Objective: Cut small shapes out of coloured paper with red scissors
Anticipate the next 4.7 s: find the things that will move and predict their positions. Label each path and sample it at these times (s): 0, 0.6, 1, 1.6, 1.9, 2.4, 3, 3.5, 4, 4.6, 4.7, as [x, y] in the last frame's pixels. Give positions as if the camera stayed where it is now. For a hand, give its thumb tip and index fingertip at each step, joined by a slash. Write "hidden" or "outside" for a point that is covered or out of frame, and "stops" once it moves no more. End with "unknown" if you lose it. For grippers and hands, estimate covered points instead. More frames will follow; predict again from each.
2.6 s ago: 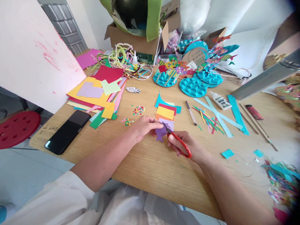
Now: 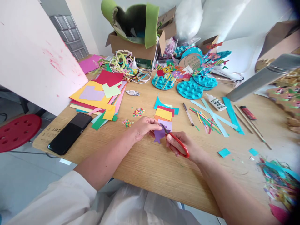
purple paper piece: [159, 133] [158, 133] [159, 132] [159, 124] [158, 122] [156, 122] [155, 123] [156, 123] [156, 123] [157, 124] [158, 127]

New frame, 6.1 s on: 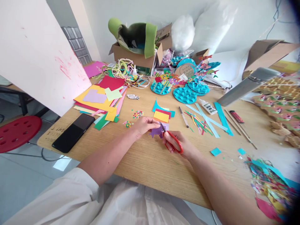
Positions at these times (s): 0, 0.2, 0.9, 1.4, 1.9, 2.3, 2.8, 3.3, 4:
red scissors: [171, 138] [171, 138] [171, 138] [171, 138] [174, 135] [165, 144] [178, 158] [204, 134] [167, 125]
purple paper piece: [157, 131] [158, 131] [158, 132] [158, 131] [156, 129] [146, 116] [150, 117] [155, 121] [156, 126]
purple paper offcuts: hidden hidden hidden hidden [162, 136] [159, 135] [172, 144] [186, 146] [213, 152]
left hand: [162, 126]/[160, 127] [162, 127]/[160, 129] [162, 127]/[160, 129] [163, 128]/[160, 128] [162, 124]/[159, 125] [149, 110]/[147, 111] [152, 113]/[149, 113] [158, 120]/[156, 118] [161, 121]/[157, 122]
right hand: [164, 132]/[164, 144] [163, 133]/[163, 144] [163, 132]/[163, 143] [163, 132]/[163, 144] [167, 129]/[167, 141] [164, 139]/[163, 140] [177, 150]/[173, 152] [184, 130]/[190, 130] [157, 122]/[161, 122]

